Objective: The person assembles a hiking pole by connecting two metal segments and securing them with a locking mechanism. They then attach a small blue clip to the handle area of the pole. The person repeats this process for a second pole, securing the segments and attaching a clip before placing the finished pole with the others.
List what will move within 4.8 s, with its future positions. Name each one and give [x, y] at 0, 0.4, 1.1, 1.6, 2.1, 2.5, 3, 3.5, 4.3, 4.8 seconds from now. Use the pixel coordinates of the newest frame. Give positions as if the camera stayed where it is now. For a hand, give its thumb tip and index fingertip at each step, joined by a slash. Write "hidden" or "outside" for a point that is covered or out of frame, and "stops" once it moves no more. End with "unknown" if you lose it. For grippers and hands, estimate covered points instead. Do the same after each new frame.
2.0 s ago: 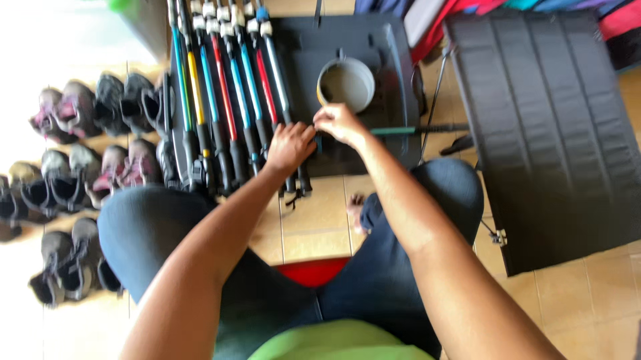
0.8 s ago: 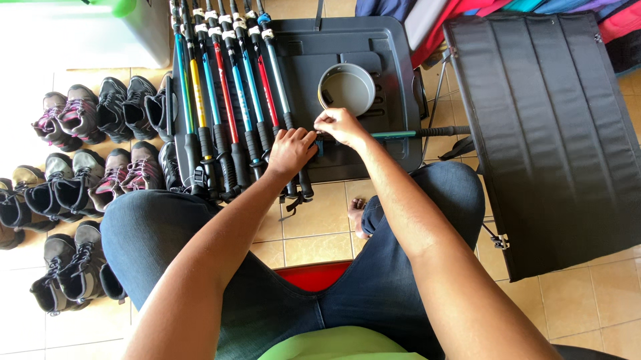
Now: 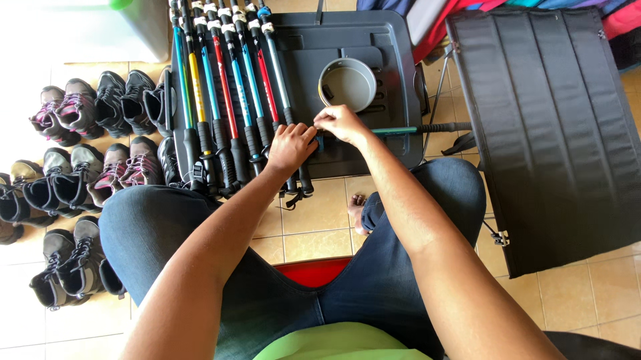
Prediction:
teal hiking pole with black grip and blue locks: [386, 131] [386, 131] [387, 130] [385, 130] [384, 132] [385, 136] [385, 140] [389, 128] [404, 134] [403, 133]
left hand: [319, 143]/[312, 135] [320, 144]/[311, 135] [318, 144]/[310, 135] [316, 142]/[308, 130] [311, 142]/[310, 132] [313, 141]/[312, 133] [314, 147]/[313, 134] [320, 146]/[317, 130] [310, 138]/[306, 137] [308, 137]/[305, 138]
right hand: [313, 124]/[313, 120] [314, 125]/[311, 121] [318, 125]/[317, 125] [319, 152]/[323, 133] [314, 161]/[325, 136] [314, 158]/[327, 137] [315, 154]/[332, 138] [319, 149]/[329, 133] [334, 100]/[334, 100] [332, 88]/[331, 84]

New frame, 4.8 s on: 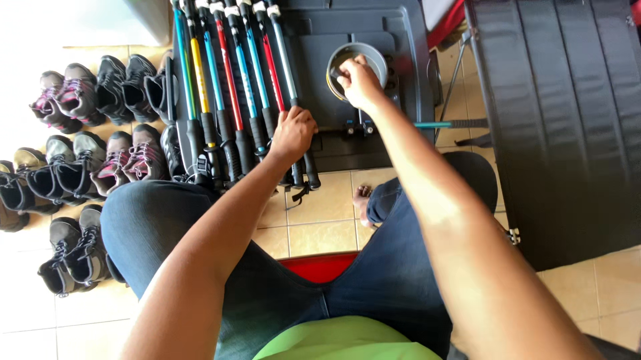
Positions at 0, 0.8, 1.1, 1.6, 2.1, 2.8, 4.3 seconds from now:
teal hiking pole with black grip and blue locks: [416, 125] [403, 125] [406, 127] [407, 127] [405, 128] [394, 127] [367, 111]
small black rubber tip cap: [335, 73] [313, 126] [303, 116] [302, 115] [306, 121] [292, 130] [254, 95]
left hand: [316, 128]/[313, 129] [322, 134]/[323, 112] [309, 118]/[309, 110] [312, 118]/[310, 109] [315, 125]/[314, 116] [283, 92]/[316, 110] [277, 85]/[271, 96]
right hand: [342, 77]/[340, 72] [322, 130]/[320, 121] [332, 127]/[329, 117] [331, 121]/[325, 115] [334, 135]/[339, 121] [312, 137]/[322, 126] [375, 121]/[372, 109]

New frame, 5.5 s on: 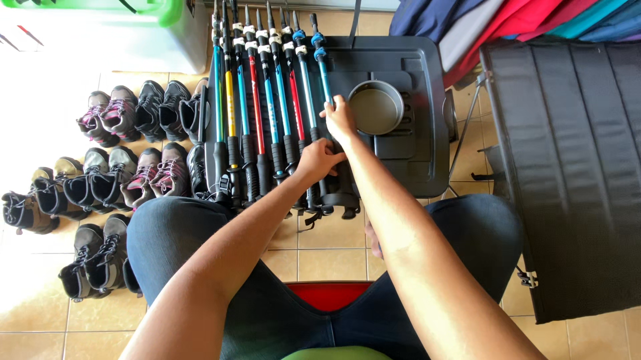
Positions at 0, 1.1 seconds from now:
small black rubber tip cap: [314, 19] [307, 7]
left hand: [347, 155]/[334, 150] [331, 156]/[320, 146]

